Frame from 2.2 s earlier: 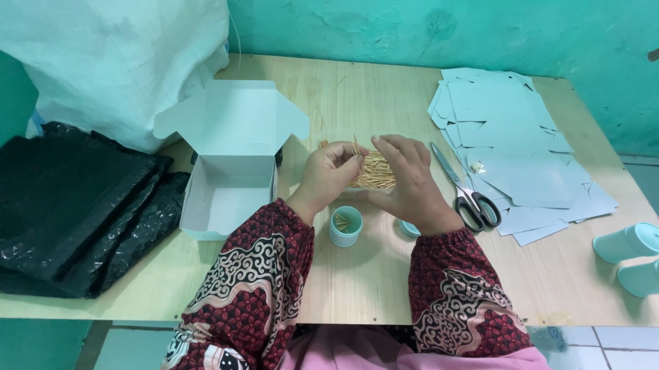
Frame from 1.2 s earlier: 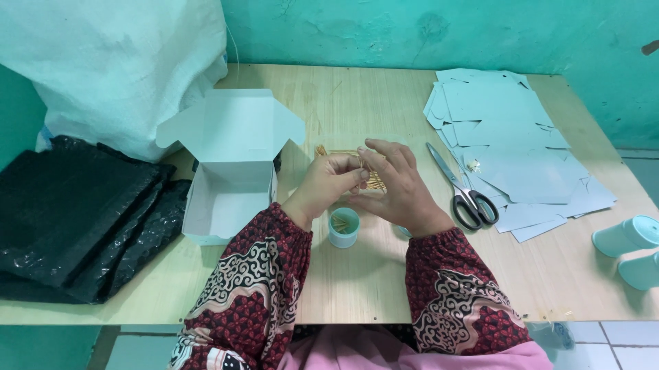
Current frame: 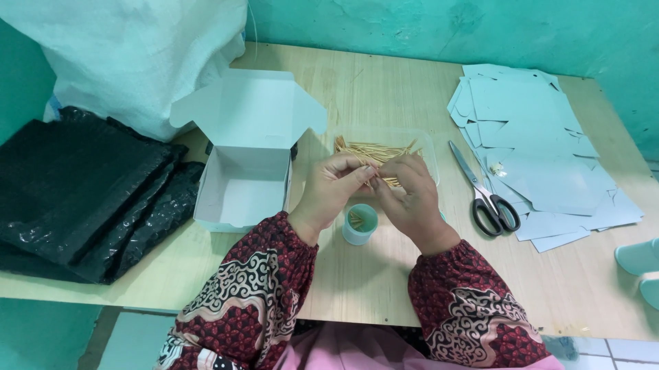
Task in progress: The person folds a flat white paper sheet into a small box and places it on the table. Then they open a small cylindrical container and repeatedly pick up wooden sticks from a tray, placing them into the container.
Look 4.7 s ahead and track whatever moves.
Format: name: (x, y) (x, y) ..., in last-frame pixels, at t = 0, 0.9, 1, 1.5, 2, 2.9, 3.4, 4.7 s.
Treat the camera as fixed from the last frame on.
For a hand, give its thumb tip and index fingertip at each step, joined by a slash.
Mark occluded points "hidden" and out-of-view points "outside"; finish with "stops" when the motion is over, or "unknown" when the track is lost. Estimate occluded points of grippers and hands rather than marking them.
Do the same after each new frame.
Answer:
small bunch of wooden toothpicks: (373, 173) (373, 174) (374, 175) (374, 175) (367, 198) hidden hidden hidden
left hand: (377, 168)/(377, 169) (375, 174)/(378, 164) (376, 176)/(378, 164) (377, 180)/(379, 171) (371, 207)/(373, 204) (341, 199)/(360, 199) (338, 199)/(359, 200) (357, 153)/(366, 150)
right hand: (372, 178)/(375, 174) (373, 181)/(377, 187) (374, 182)/(376, 189) (373, 188)/(377, 197) (372, 195)/(365, 188) (366, 209)/(363, 206) (359, 212)/(357, 208) (372, 167)/(374, 164)

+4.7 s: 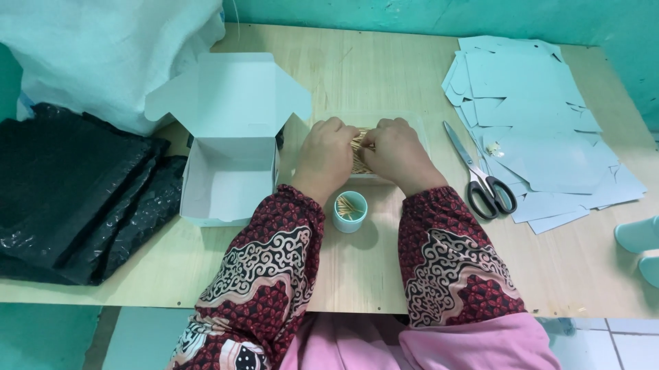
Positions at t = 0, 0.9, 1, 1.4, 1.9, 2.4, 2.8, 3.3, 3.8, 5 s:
small bunch of wooden toothpicks: hidden (366, 133) (368, 129) (367, 131) (363, 135) (372, 150) (378, 149) (384, 148) (382, 147) (382, 155)
left hand: (347, 138)/(357, 135) (350, 138)/(356, 134) (354, 140)/(358, 137) (372, 139)/(376, 134) (367, 140)/(365, 138) (359, 157)/(364, 142) (355, 160)/(353, 163) (365, 150)/(362, 160) (356, 152)/(361, 156) (382, 153)/(384, 146)
right hand: (364, 152)/(366, 149) (383, 137)/(385, 142) (386, 140)/(386, 141) (379, 149)/(378, 153) (372, 154)/(368, 158) (388, 159)/(386, 153) (373, 170)/(377, 169) (383, 161)/(391, 160) (391, 153)/(388, 143) (364, 182)/(380, 125)

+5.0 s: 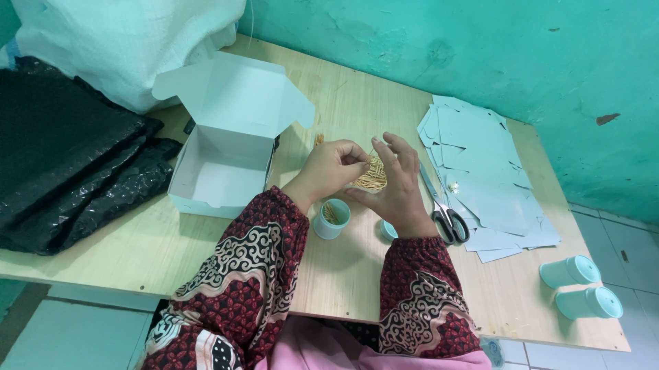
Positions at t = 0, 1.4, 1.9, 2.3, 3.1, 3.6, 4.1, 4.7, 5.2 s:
small bunch of wooden toothpicks: (368, 168) (343, 204) hidden hidden hidden hidden hidden hidden hidden
left hand: (368, 166)/(370, 161) (333, 196)/(343, 200) (324, 202)/(330, 212) (322, 195)/(330, 205) (350, 153)/(352, 158) (339, 159)/(338, 166) (340, 158)/(340, 166) (349, 153)/(355, 154) (361, 156)/(363, 157)
right hand: (347, 190)/(374, 139) (351, 196)/(352, 195) (338, 205)/(342, 204) (339, 208)/(336, 203) (368, 156)/(368, 154) (359, 167)/(361, 165) (361, 166)/(364, 167) (365, 159)/(366, 159) (367, 160)/(368, 156)

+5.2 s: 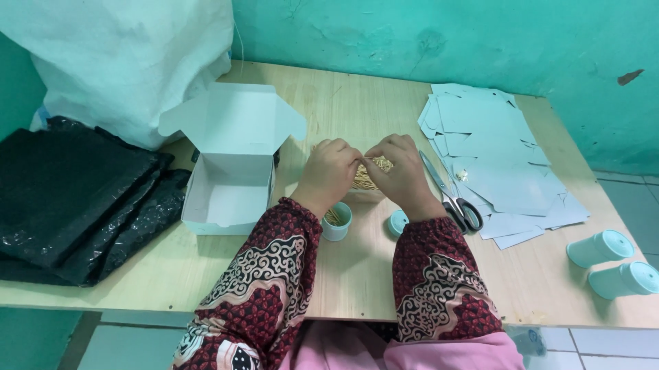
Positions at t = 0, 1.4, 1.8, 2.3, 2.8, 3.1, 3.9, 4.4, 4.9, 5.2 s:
small bunch of wooden toothpicks: (364, 159) (365, 174) (353, 176) (353, 177) (351, 180) (350, 189) (351, 201) (339, 206) (336, 209) hidden
left hand: (360, 156)/(362, 157) (360, 180)/(366, 173) (359, 174)/(361, 170) (360, 176)/(358, 172) (359, 183)/(358, 179) (352, 194)/(354, 193) (345, 204)/(353, 204) (327, 201)/(340, 203) (326, 194)/(333, 201) (324, 192)/(332, 199)
right hand: (365, 159)/(365, 156) (370, 170)/(370, 175) (345, 196)/(374, 146) (343, 200)/(357, 151) (344, 200)/(353, 154) (349, 217)/(364, 161) (354, 200)/(355, 196) (345, 200)/(346, 196) (342, 204)/(342, 200) (343, 205)/(342, 203)

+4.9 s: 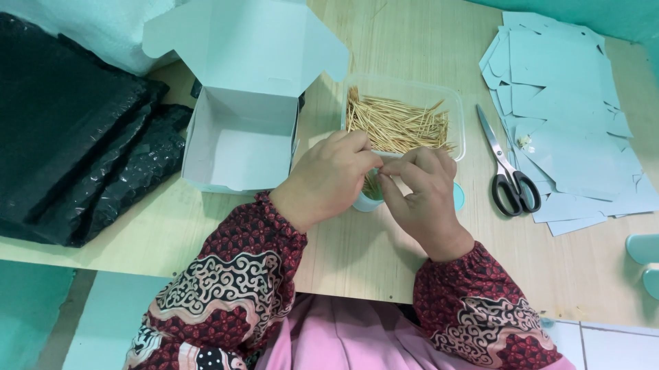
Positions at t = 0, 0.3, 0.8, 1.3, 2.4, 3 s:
left hand: (365, 162)/(373, 170) (364, 161)/(372, 169) (369, 164)/(379, 167) (385, 104)/(396, 104) (382, 109)/(392, 108) (409, 100)/(413, 84)
right hand: (382, 174)/(384, 171) (382, 175)/(382, 173) (388, 175)/(384, 171) (407, 118)/(409, 114) (405, 126)/(411, 124) (426, 101)/(422, 102)

